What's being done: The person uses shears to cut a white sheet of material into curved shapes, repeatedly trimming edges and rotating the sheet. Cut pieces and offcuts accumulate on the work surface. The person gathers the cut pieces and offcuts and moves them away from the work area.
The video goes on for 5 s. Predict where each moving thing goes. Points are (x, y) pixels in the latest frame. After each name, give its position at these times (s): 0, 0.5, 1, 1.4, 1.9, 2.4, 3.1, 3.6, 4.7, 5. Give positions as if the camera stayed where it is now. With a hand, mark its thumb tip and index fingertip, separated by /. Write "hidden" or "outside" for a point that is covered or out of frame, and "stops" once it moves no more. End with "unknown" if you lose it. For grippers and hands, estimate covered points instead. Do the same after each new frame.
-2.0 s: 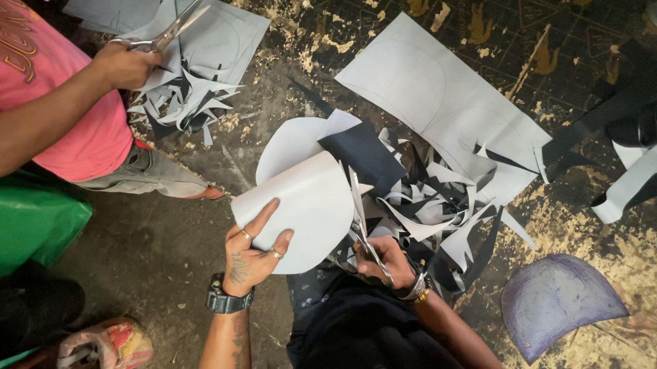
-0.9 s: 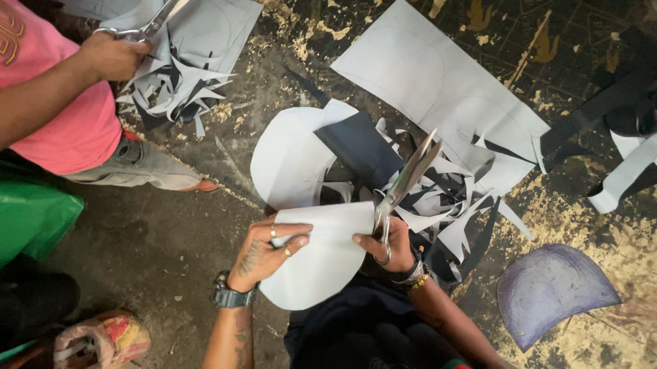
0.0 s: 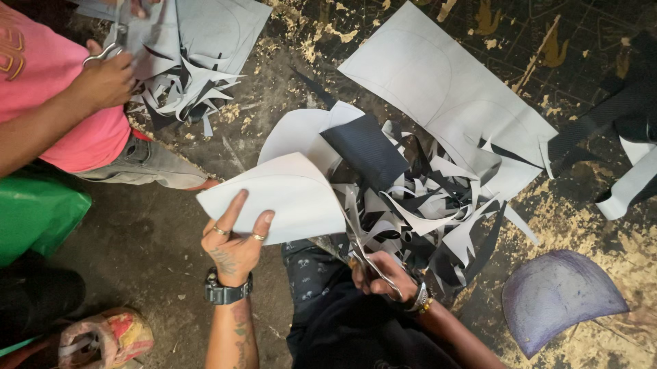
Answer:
metal shears: (358, 246) (359, 240) (358, 237) (365, 237) (370, 240) (370, 242) (371, 244) (369, 239) (393, 163) (358, 149)
white curved piece: (279, 201) (288, 205) (285, 205) (285, 212) (298, 224) (298, 230) (317, 254) (324, 256) (285, 162) (284, 162)
white piece with black back: (365, 149) (365, 149) (365, 149) (365, 149) (365, 149) (365, 149) (365, 149) (365, 149) (365, 149) (363, 135)
left hand: (269, 215)/(244, 191) (284, 221)/(265, 197) (282, 222)/(264, 196) (285, 223)/(271, 195) (295, 232)/(294, 202) (300, 236)/(305, 209) (327, 258)/(343, 234) (328, 261)/(347, 239) (297, 205)/(293, 216) (297, 206)/(294, 214)
right hand: (378, 290)/(362, 285) (369, 281)/(364, 271) (365, 282)/(367, 274) (367, 276)/(378, 271) (379, 276)/(397, 269) (374, 271)/(389, 268) (373, 273)/(386, 267) (371, 269)/(391, 267) (380, 192)/(404, 188) (371, 167)/(382, 160)

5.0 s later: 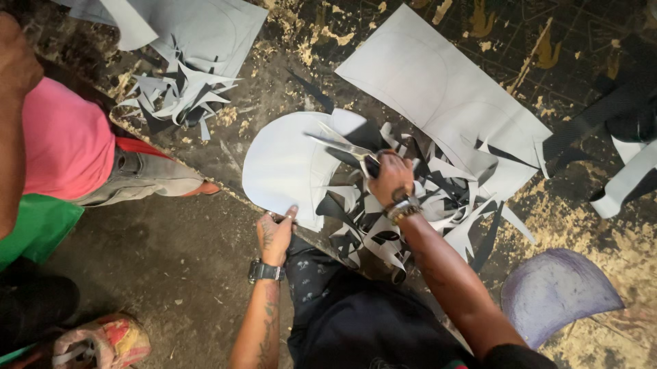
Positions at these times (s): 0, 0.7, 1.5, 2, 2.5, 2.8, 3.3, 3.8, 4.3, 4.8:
metal shears: (355, 152) (487, 195) (445, 180) (450, 186) (446, 177) (402, 171) (435, 182) (362, 239) (367, 232) (367, 233)
white curved piece: (282, 167) (303, 167) stops
white piece with black back: (361, 139) (466, 193) (391, 203) (387, 210) (422, 222) (394, 249) (314, 183) (298, 178) (306, 186) (313, 184)
left hand: (295, 209)/(292, 218) (293, 206)/(285, 218) (354, 215)/(343, 230) (430, 281)/(423, 242) (321, 204)/(329, 189) (350, 243)/(356, 219) (293, 199)/(291, 191) (323, 208)/(305, 192) (329, 213)/(311, 198) (331, 213)/(315, 198)
right hand: (368, 170)/(379, 162) (455, 213)/(468, 224) (403, 220)/(408, 222) (425, 240)/(412, 227) (437, 251)/(421, 201) (436, 251)/(409, 222) (421, 206)/(413, 214) (377, 292)/(370, 282) (372, 285)/(368, 271) (367, 283)/(371, 270)

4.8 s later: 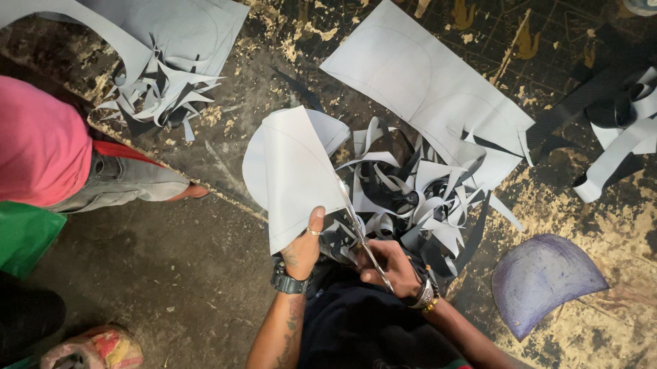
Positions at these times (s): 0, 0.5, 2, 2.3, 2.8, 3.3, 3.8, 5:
metal shears: (358, 228) (357, 219) (373, 212) (377, 222) (381, 217) (382, 226) (376, 222) (369, 249)
white piece with black back: (300, 177) (305, 177) (318, 200) (313, 196) (296, 191) (288, 194) (288, 197) (327, 201)
left hand: (321, 210)/(304, 195) (326, 210)/(311, 195) (322, 242)/(315, 218) (296, 215)/(290, 192) (310, 223)/(295, 198) (301, 227)/(284, 194) (293, 236)/(276, 198) (290, 192)/(349, 205)
right hand: (360, 278)/(364, 265) (354, 265)/(360, 258) (370, 250)/(375, 249) (376, 255)/(383, 258) (372, 255)/(388, 260) (377, 262)/(387, 265) (372, 263)/(382, 263) (369, 280)/(380, 277)

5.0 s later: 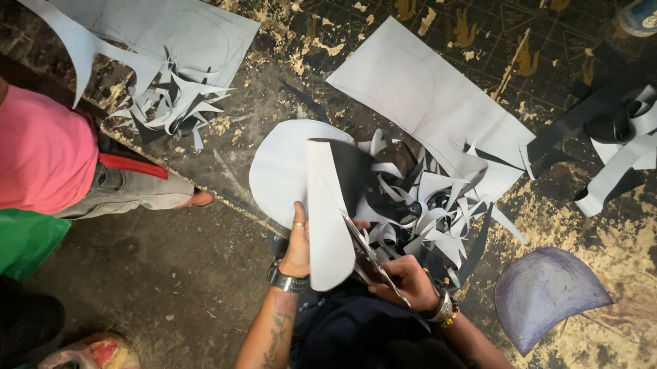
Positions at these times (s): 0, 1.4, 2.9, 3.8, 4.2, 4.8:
metal shears: (372, 258) (380, 236) (378, 231) (385, 240) (388, 233) (433, 202)
white piece with black back: (331, 210) (315, 190) (316, 217) (320, 245) (316, 246) (346, 223)
left hand: (295, 201)/(352, 215) (316, 215)/(284, 191) (307, 245)/(309, 198) (316, 268)/(334, 228) (310, 266)/(326, 229) (372, 268)/(331, 217)
right hand: (371, 289)/(382, 287) (365, 269)/(375, 269) (373, 273)/(388, 276) (375, 274)/(386, 270) (377, 268)/(388, 272) (378, 234)/(376, 224)

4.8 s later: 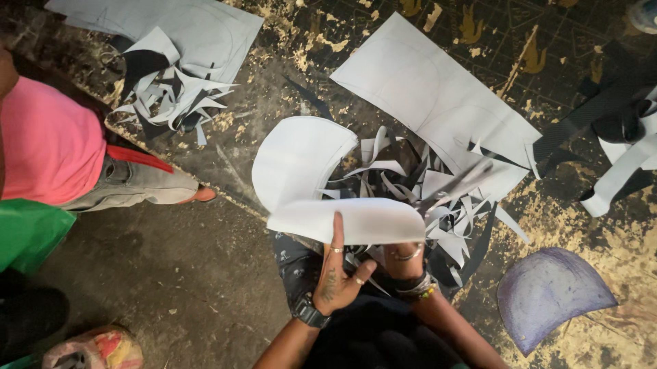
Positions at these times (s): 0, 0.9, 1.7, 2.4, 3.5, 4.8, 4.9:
metal shears: (436, 200) (441, 154) (364, 228) (339, 229) (354, 223) (375, 263) (375, 261)
white piece with black back: (349, 220) (373, 209) (270, 181) (298, 183) (328, 182) (311, 194) (306, 194)
left hand: (374, 266)/(334, 214) (308, 253)/(323, 243) (306, 193)/(286, 172) (317, 199)/(296, 176) (347, 224)/(298, 189) (314, 205)/(312, 175) (312, 204)/(301, 178)
right hand: (381, 232)/(379, 222) (407, 199)/(405, 189) (356, 265)/(358, 260) (333, 272)/(343, 262) (343, 254)/(348, 254) (379, 287)/(375, 286) (377, 286)/(379, 285)

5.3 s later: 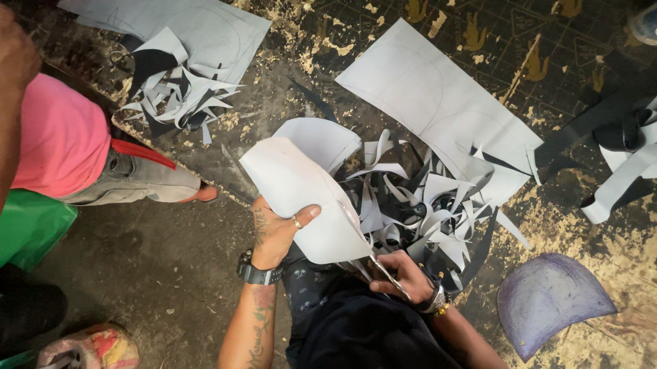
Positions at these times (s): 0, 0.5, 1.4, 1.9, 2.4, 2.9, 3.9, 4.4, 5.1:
metal shears: (372, 258) (372, 267) (384, 265) (402, 282) (382, 277) (362, 223) (436, 220) (470, 242) (410, 235)
white piece with black back: (306, 201) (305, 204) (333, 212) (339, 249) (334, 247) (335, 247) (304, 176) (271, 158) (271, 158)
left hand: (317, 209)/(305, 186) (322, 209)/(310, 191) (332, 223)/(301, 188) (331, 219)/(319, 198) (327, 215)/(314, 186) (335, 222)/(328, 193) (343, 127)/(334, 113) (365, 92)/(334, 71) (370, 97)/(366, 92)
right hand: (370, 287)/(378, 282) (359, 284)/(373, 282) (365, 277)/(366, 271) (383, 296)/(378, 271) (363, 277)/(364, 274) (361, 265)/(357, 253) (416, 246)/(426, 257) (446, 257)/(444, 267) (402, 272)/(407, 279)

